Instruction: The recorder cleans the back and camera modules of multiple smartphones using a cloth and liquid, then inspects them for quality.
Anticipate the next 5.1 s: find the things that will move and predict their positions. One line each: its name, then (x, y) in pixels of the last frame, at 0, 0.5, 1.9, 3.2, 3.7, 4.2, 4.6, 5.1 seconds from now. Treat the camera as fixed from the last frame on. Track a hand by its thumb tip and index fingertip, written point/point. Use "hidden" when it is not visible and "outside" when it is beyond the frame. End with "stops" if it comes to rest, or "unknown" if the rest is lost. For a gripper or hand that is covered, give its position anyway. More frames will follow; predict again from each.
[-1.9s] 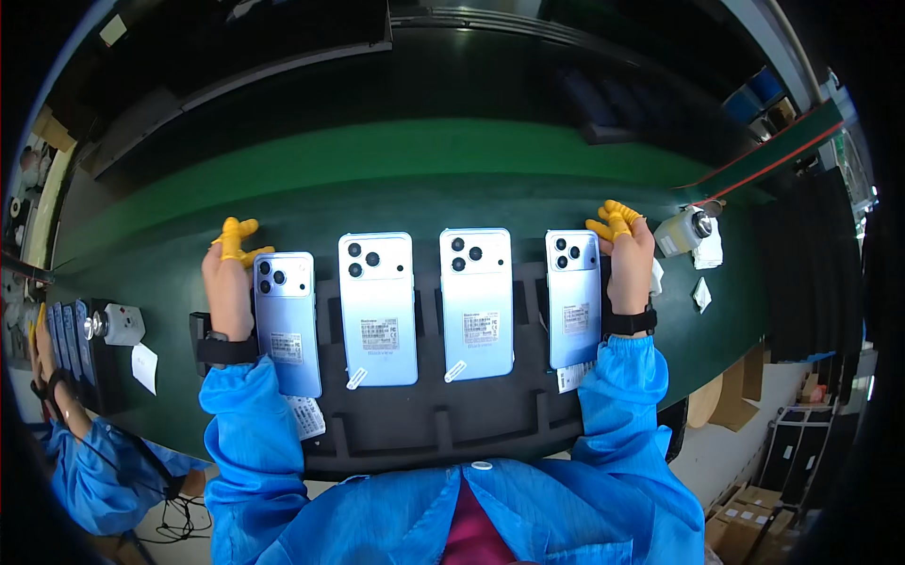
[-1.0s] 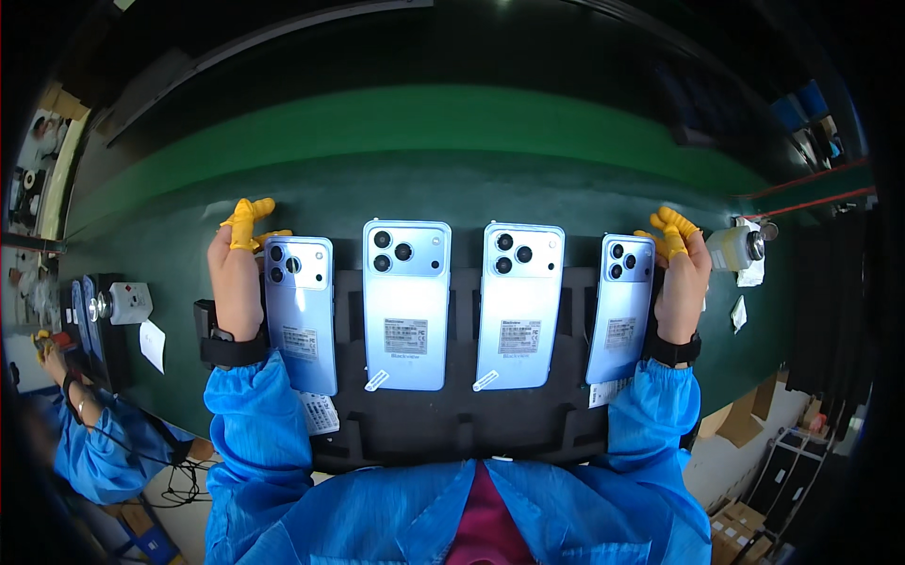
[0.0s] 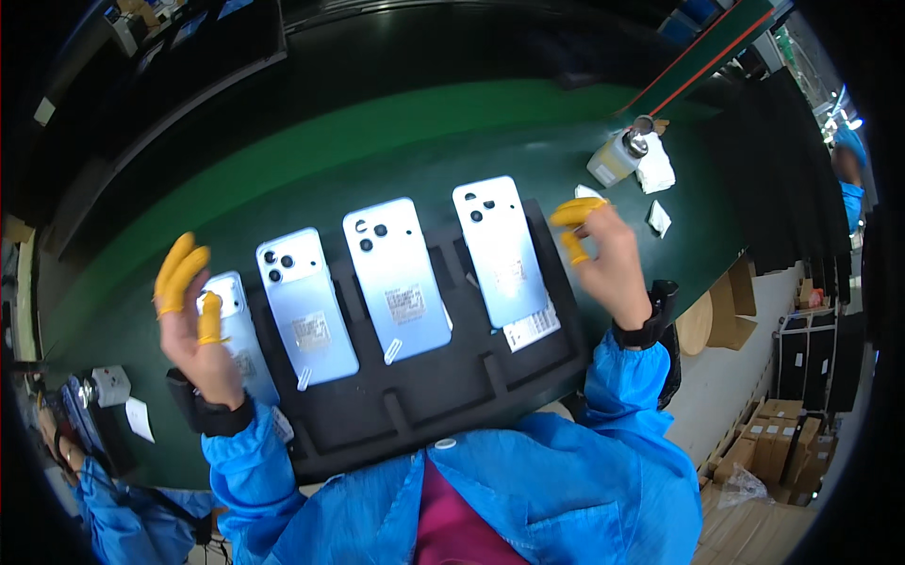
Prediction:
clear protective plastic films: hidden hidden (411, 262) (257, 307) (248, 329) (590, 58) (696, 314) hidden
left hand: (209, 292)/(198, 254) (436, 352)/(457, 323) (448, 400)/(432, 342) (369, 474)/(355, 440) (320, 423)/(276, 385) (325, 405)/(266, 366) (274, 339)/(231, 308) (251, 343)/(199, 317)
right hand: (565, 244)/(562, 222) (512, 317)/(503, 301) (418, 296)/(418, 285) (264, 386)/(251, 361) (234, 320)/(238, 327) (742, 133)/(716, 115) (677, 360)/(687, 357) (584, 353)/(589, 351)

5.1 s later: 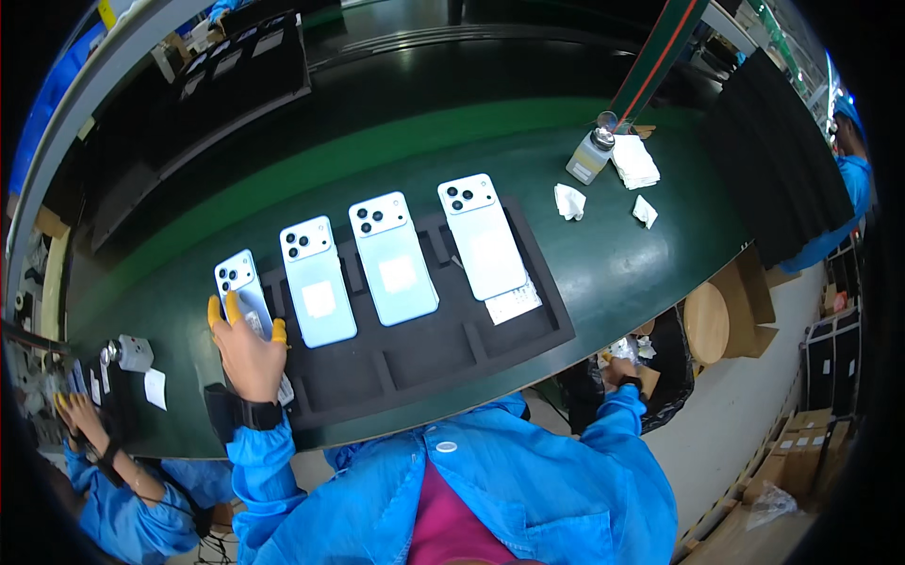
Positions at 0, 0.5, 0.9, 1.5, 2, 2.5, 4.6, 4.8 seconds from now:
small crumpled white cloth: (568, 202) (568, 202) (588, 190) (580, 202) (610, 138) (558, 157) (480, 217) (497, 281)
left hand: (270, 325)/(228, 295) (273, 331)/(238, 301) (269, 326)/(247, 297) (393, 414)/(381, 371) (376, 452)/(369, 408) (439, 366)/(453, 307) (465, 355)/(496, 325) (462, 358)/(491, 325)
right hand: (603, 369)/(608, 368) (590, 226)/(596, 210) (618, 192)/(592, 181) (605, 198)/(580, 186) (624, 150)/(618, 136) (578, 172)/(574, 167) (517, 238)/(505, 228) (533, 295)/(522, 286)

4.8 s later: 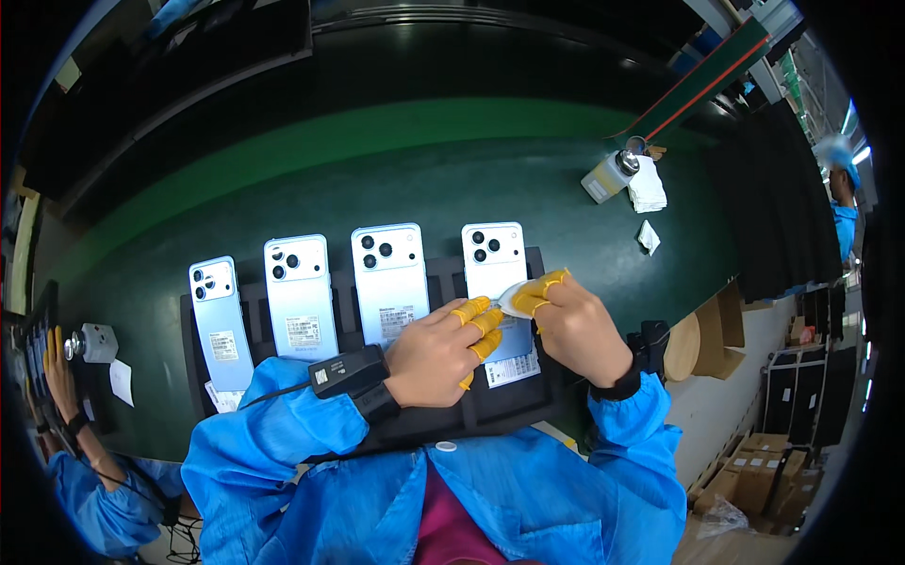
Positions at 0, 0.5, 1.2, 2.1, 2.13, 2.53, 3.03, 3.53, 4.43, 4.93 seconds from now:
small crumpled white cloth: (513, 299) (400, 237) (447, 235) (352, 255) (369, 261) (362, 250) (395, 287) (241, 259) (272, 240) (594, 197)
left hand: (461, 367)/(495, 337) (386, 366)/(424, 325) (396, 361)/(430, 326) (332, 388)/(330, 340) (334, 389)/(332, 341) (340, 387)/(341, 343) (340, 386)/(343, 340) (287, 377)/(267, 338) (282, 374)/(265, 335) (271, 370)/(258, 336)
right hand: (542, 312)/(533, 302) (416, 265)/(400, 257) (466, 253)/(459, 251) (350, 273)/(330, 271) (360, 276)/(339, 274) (353, 276)/(335, 268) (383, 300)/(374, 295) (234, 273)/(231, 271) (263, 263)/(251, 260) (605, 234)/(597, 212)

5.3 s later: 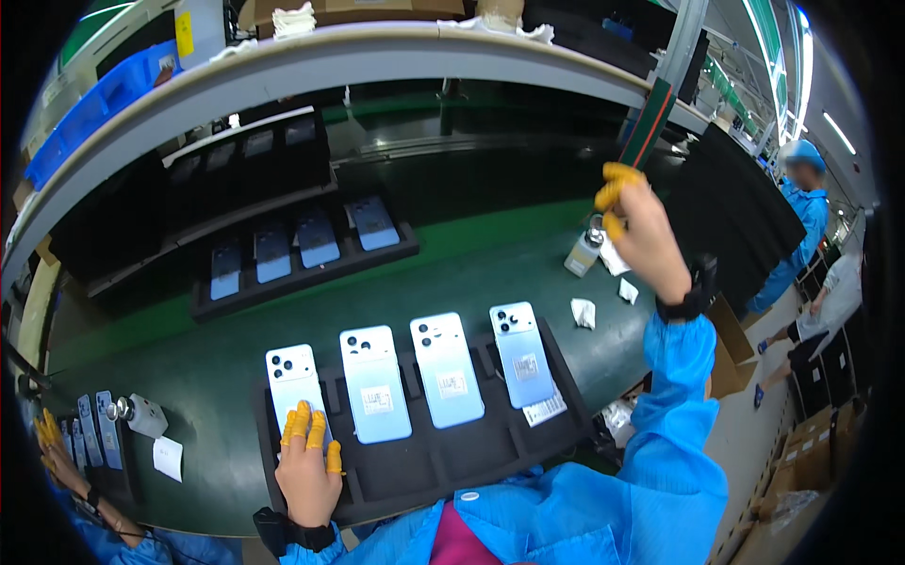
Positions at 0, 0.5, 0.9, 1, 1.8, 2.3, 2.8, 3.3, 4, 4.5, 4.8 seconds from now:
white cleaning wipe: (537, 34) (539, 30) (560, 279) (539, 297) (424, 363) (418, 365) (419, 354) (386, 361) (379, 372) (380, 389) (382, 355)
left hand: (325, 449)/(315, 420) (333, 450)/(321, 419) (348, 434)/(336, 403) (378, 412)/(373, 377) (375, 345)/(407, 335) (380, 356)/(389, 337) (413, 386)/(404, 360) (353, 357)/(354, 343) (332, 354)/(347, 341) (358, 373)/(358, 358) (355, 373)/(357, 362)
right hand: (607, 214)/(602, 193) (556, 32)/(550, 17) (583, 256)/(556, 254) (567, 273)/(537, 273) (438, 376)/(417, 370) (429, 359)/(416, 349) (427, 347)/(415, 338) (407, 367)/(394, 352) (410, 359)/(391, 359) (393, 375)/(379, 365) (393, 372)/(386, 351)

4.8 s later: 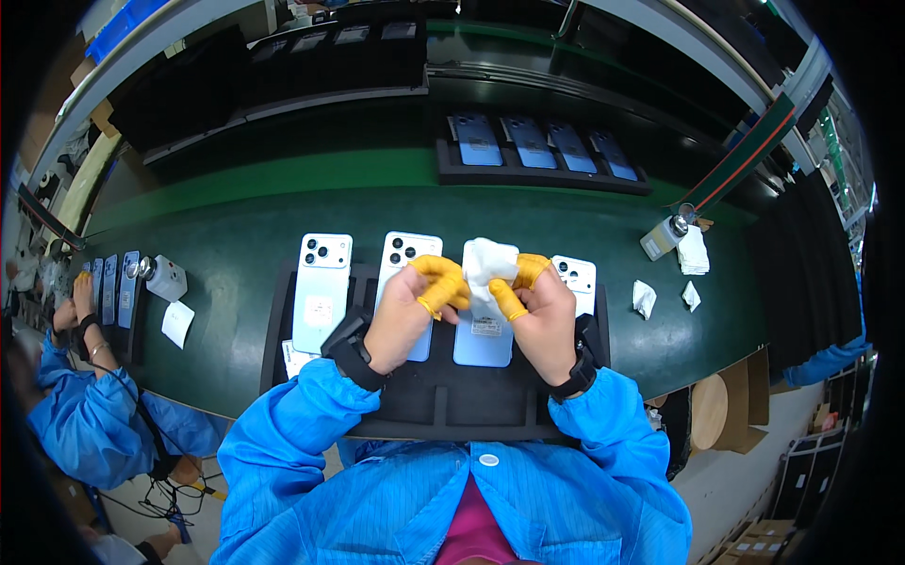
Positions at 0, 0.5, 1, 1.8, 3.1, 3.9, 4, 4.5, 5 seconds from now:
white cleaning wipe: (488, 270) (462, 270) (458, 291) (458, 305) (442, 309) (452, 317) (452, 317) (450, 320) (427, 283)
left hand: (452, 282)/(454, 270) (443, 287)/(457, 265) (451, 299)/(449, 257) (411, 267)/(443, 261) (448, 313)/(443, 276) (452, 318)/(457, 294) (451, 316)/(456, 297) (447, 306)/(448, 292) (399, 260)/(397, 248)
right hand: (494, 293)/(495, 267) (485, 313)/(475, 272) (462, 301)/(463, 276) (468, 303)/(467, 277) (456, 305)/(459, 268) (457, 310)/(459, 272) (458, 311)/(458, 271) (452, 319)/(455, 271) (466, 296)/(463, 280)

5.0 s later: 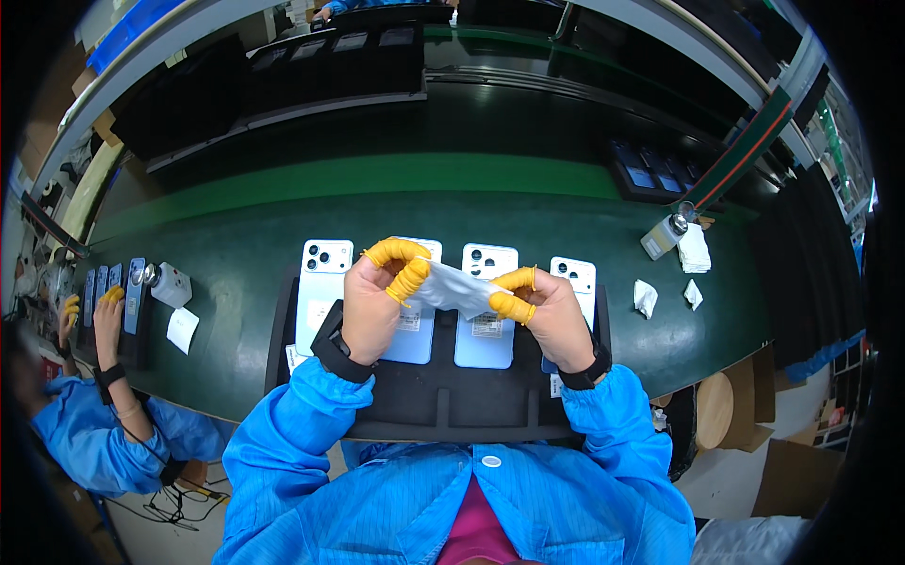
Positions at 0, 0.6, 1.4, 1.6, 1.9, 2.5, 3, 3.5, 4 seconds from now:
right hand: (492, 301)/(489, 285) (489, 301)/(490, 283) (497, 287)/(489, 273) (495, 288)/(496, 274) (498, 286)/(501, 271) (508, 284)/(508, 267) (509, 284)/(511, 269) (509, 275)/(505, 267) (509, 284)/(510, 255)

